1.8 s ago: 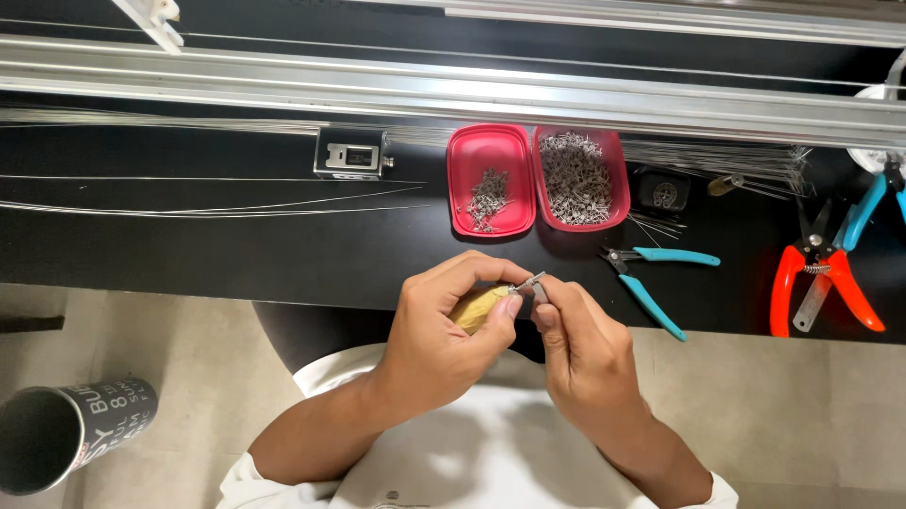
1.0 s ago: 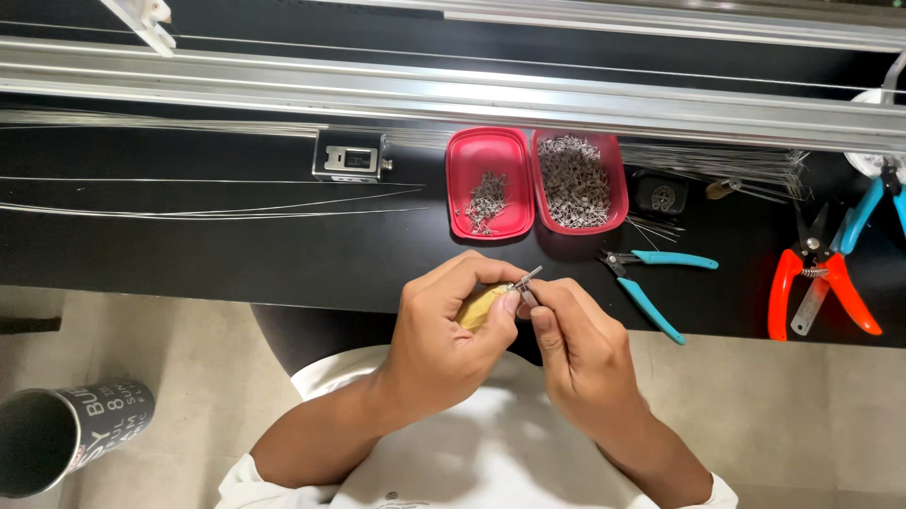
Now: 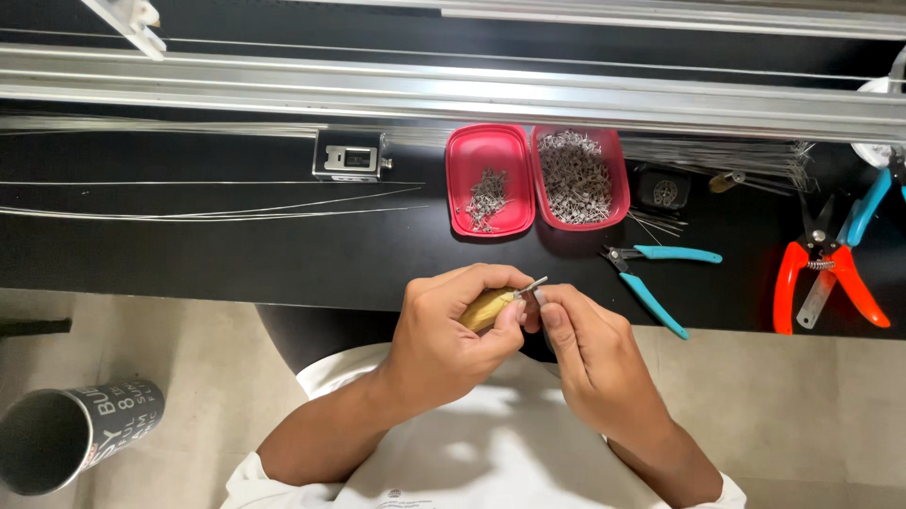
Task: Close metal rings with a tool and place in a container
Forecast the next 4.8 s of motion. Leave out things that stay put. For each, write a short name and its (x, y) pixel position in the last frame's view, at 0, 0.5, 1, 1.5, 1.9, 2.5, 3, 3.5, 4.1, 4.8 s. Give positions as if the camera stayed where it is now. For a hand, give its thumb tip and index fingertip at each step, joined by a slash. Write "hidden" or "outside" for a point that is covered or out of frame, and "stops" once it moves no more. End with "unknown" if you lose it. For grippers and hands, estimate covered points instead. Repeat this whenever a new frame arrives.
wooden-handled awl: (491, 305) (503, 268) (441, 195) (448, 199) (479, 280) (483, 306) (488, 324) (475, 310) (473, 311) (486, 316)
black-handled flat-nose pliers: (542, 301) (593, 320) (579, 325) (574, 326) (603, 287) (619, 295) (598, 302) (532, 300) (541, 306) (528, 308)
small metal wire ring: (531, 288) (539, 258) hidden hidden hidden hidden hidden hidden hidden hidden
small metal wire ring: hidden hidden hidden hidden (535, 268) (563, 283) (537, 299) (514, 284) (515, 283) (521, 297)
left hand: (513, 308)/(524, 287) (526, 267)/(540, 257) (454, 205)/(460, 175) (460, 205)/(459, 203) (518, 266)/(522, 262) (524, 308)/(523, 275) (517, 318)/(534, 299) (490, 303)/(502, 285) (495, 301)/(502, 283) (507, 313)/(521, 297)
right hand: (551, 311)/(528, 325) (573, 328)/(567, 322) (568, 351)/(549, 328) (563, 346)/(544, 326) (536, 285)/(546, 268) (574, 282)/(570, 282) (544, 300)/(540, 295) (539, 316)/(518, 288) (544, 320)/(520, 302) (539, 322)/(521, 321)

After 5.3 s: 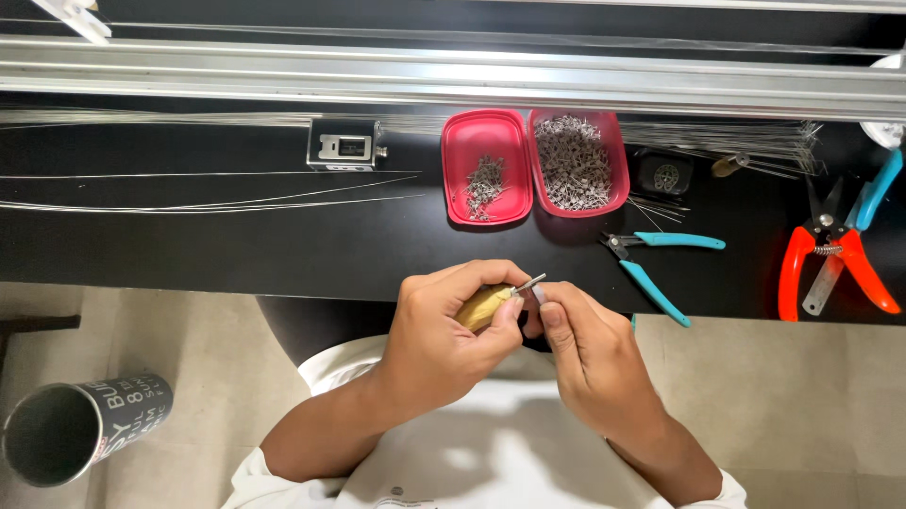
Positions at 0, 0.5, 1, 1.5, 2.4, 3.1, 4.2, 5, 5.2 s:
wooden-handled awl: (487, 304) (500, 328) (517, 243) (447, 193) (431, 184) (474, 301) (468, 319) stops
black-handled flat-nose pliers: (541, 298) (616, 339) (653, 321) (616, 324) (592, 301) (572, 271) (537, 304) (540, 315) (527, 306)
small metal wire ring: (528, 286) (547, 327) (551, 243) hidden hidden hidden hidden hidden hidden
left hand: (511, 305)/(526, 292) (519, 332)/(544, 332) (538, 256)/(546, 254) (460, 201)/(457, 175) (460, 178)/(464, 183) (507, 286)/(507, 289) (499, 312)/(514, 297) stops
right hand: (549, 309)/(526, 315) (547, 359)/(569, 299) (598, 317)/(615, 301) (565, 324)/(572, 310) (545, 306)/(549, 295) (541, 282)/(534, 271) (538, 323)/(533, 278) (544, 326)/(513, 313) (534, 324)/(511, 300)

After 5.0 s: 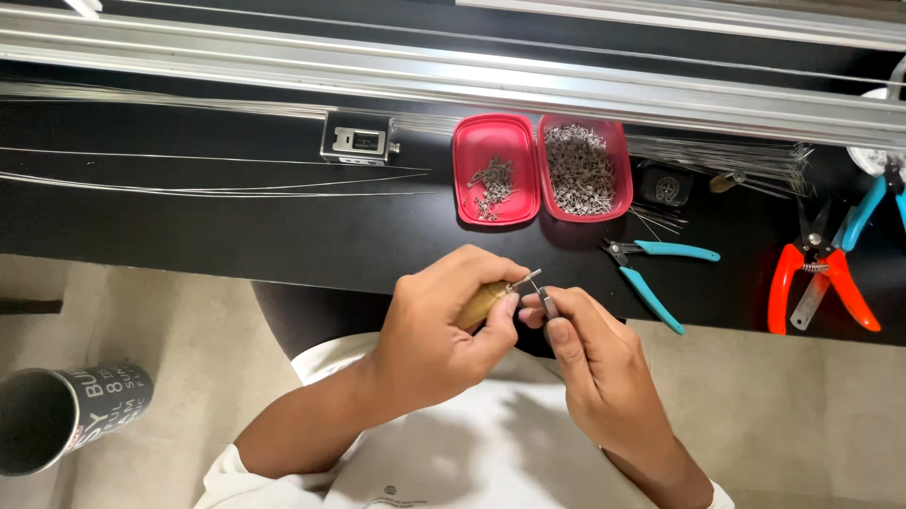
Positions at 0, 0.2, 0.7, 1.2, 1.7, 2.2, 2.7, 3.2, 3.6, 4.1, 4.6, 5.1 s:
wooden-handled awl: (484, 301) (486, 305) (492, 308) (491, 304) (515, 244) (455, 181) (453, 194) (489, 305) (496, 324) (491, 316) (487, 305) (472, 299)
black-handled flat-nose pliers: (549, 308) (538, 299) (535, 306) (542, 303) (563, 297) (549, 308) (572, 308) (606, 299) (603, 313) (552, 309) (542, 306) (515, 294)
small metal wire ring: (531, 280) (526, 284) (529, 292) (533, 285) (540, 237) hidden hidden hidden hidden hidden hidden hidden
small metal wire ring: hidden hidden hidden hidden hidden hidden hidden (547, 293) (550, 297) (529, 293) (526, 284) (506, 281)
left hand: (509, 296)/(522, 278) (512, 299)/(523, 286) (517, 307)/(528, 290) (513, 304)/(526, 286) (532, 250)/(540, 237) (459, 190)/(458, 181) (476, 194)/(475, 199) (531, 319)/(539, 291) (528, 316)/(550, 290) (509, 306)/(520, 290) (503, 299)/(516, 283) (495, 292)/(507, 284)
right hand: (554, 319)/(522, 307) (545, 315)/(522, 293) (548, 319)/(527, 316) (550, 313)/(526, 319) (574, 307)/(546, 314) (559, 319)/(533, 324) (537, 309)/(547, 315) (543, 299)/(554, 284) (560, 300)/(563, 289) (555, 328)/(540, 299) (546, 316)/(522, 318) (526, 305)/(512, 302)

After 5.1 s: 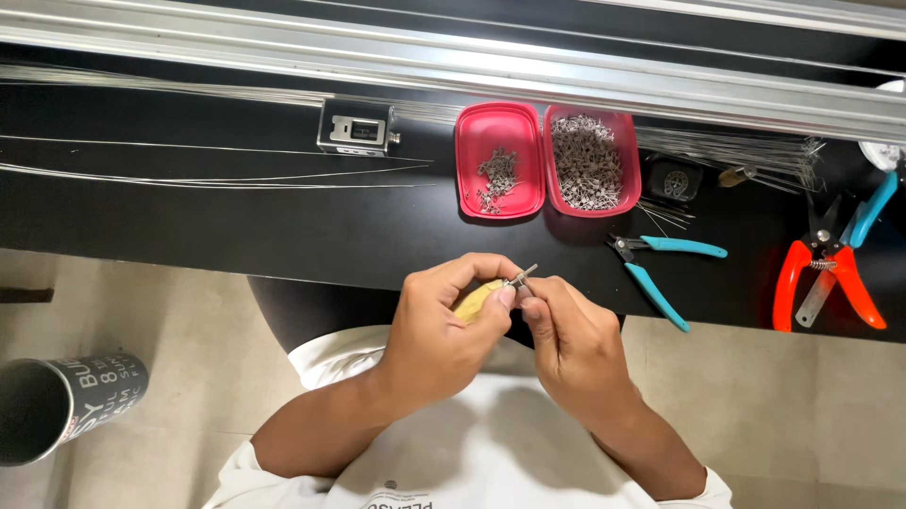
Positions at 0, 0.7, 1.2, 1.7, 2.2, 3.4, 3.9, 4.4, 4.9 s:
wooden-handled awl: (481, 298) (500, 294) (522, 175) (477, 158) (460, 202) (490, 272) (492, 317) (488, 305) (525, 302)
black-handled flat-nose pliers: (525, 293) (544, 288) (588, 306) (590, 306) (587, 254) (589, 271) (595, 291) (569, 305) (546, 308)
small metal wire ring: (517, 280) (537, 280) hidden hidden hidden hidden hidden hidden hidden
small metal wire ring: hidden hidden hidden hidden hidden (540, 265) (551, 292) stops
left hand: (506, 291)/(518, 283) (523, 296)/(536, 280) (527, 189)/(562, 132) (485, 163)/(467, 175) (502, 188)/(506, 185) (525, 264)/(529, 266) (523, 308)/(546, 289) (520, 303)/(533, 287) (521, 302)/(543, 287)
right hand: (537, 304)/(522, 300) (555, 299)/(537, 317) (569, 335)/(560, 305) (591, 339)/(556, 287) (553, 263)/(550, 239) (549, 271)/(552, 261) (554, 289)/(557, 284) (547, 325)/(551, 283) (559, 318)/(531, 321)

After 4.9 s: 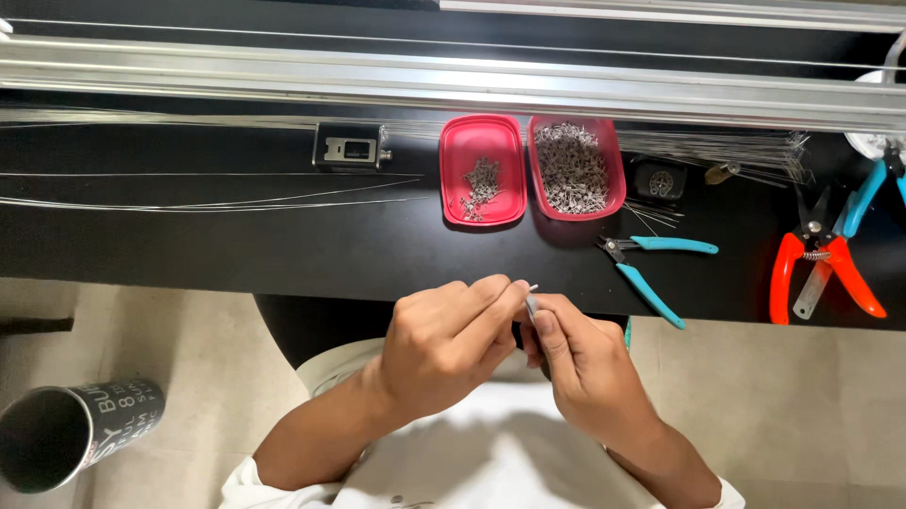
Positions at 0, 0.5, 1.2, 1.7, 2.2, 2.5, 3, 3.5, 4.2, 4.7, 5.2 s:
wooden-handled awl: (507, 304) (485, 310) (489, 311) (523, 220) (456, 174) (439, 199) (490, 310) (494, 317) stops
black-handled flat-nose pliers: (532, 310) (528, 303) (537, 304) (572, 301) (554, 301) (565, 293) (614, 298) (597, 301) (531, 310) (529, 311) (537, 312)
small metal wire ring: (528, 291) (521, 289) (529, 293) (553, 205) hidden hidden hidden hidden hidden hidden hidden
small metal wire ring: hidden hidden hidden hidden hidden hidden (561, 288) (545, 301) (526, 297) (520, 299) (530, 303)
left hand: (502, 303)/(523, 288) (508, 304)/(520, 291) (512, 313)/(523, 292) (538, 227)/(546, 213) (450, 190)/(447, 186) (468, 187)/(468, 196) (530, 312)/(540, 273) (527, 318)/(548, 305) (499, 312)/(513, 297) (506, 313)/(514, 295) (519, 318)/(526, 300)
right hand: (544, 318)/(520, 323) (541, 317)/(521, 300) (545, 315)/(525, 323) (583, 308)/(554, 330) (552, 314)/(542, 337) (529, 298)/(535, 316) (564, 291)/(560, 284) (559, 305)/(564, 292) (542, 327)/(523, 318) (538, 325)/(520, 317) (545, 320)/(541, 349)

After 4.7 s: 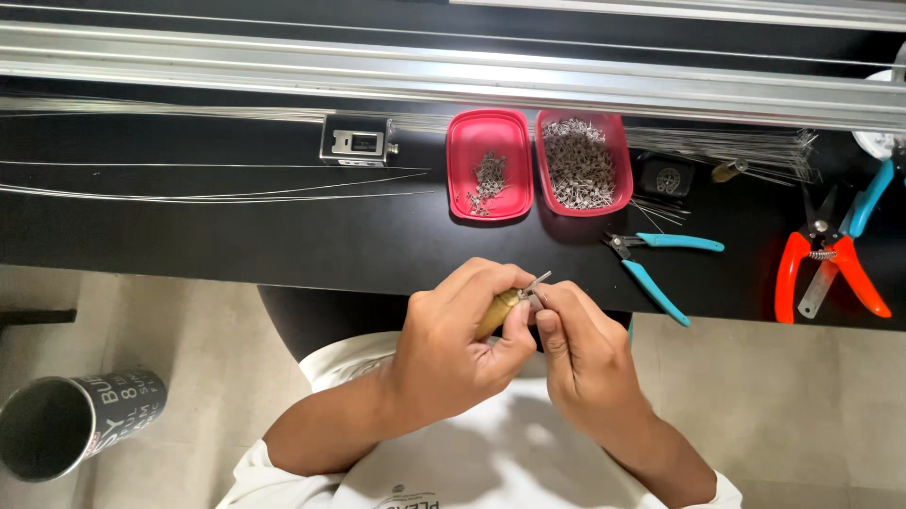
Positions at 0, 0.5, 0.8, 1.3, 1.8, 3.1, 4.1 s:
wooden-handled awl: (501, 308) (503, 310) (502, 307) (502, 265) (461, 176) (446, 211) (464, 270)
black-handled flat-nose pliers: (537, 303) (544, 304) (549, 302) (606, 285) (590, 292) (537, 195) (560, 230)
small metal wire ring: (528, 290) (538, 294) (542, 287) (539, 255) hidden hidden hidden
small metal wire ring: hidden hidden hidden hidden hidden (494, 190) (520, 236)
left hand: (515, 303)/(524, 284) (527, 308)/(535, 291) (524, 308)/(535, 289) (524, 266)/(539, 249) (462, 187)/(467, 169) (478, 196)/(479, 188) (483, 261)/(502, 236)
right hand: (546, 317)/(527, 309) (553, 312)/(547, 341) (559, 309)/(541, 329) (582, 324)/(570, 285) (590, 326)/(558, 280) (507, 194)/(506, 193) (522, 244)/(520, 239)

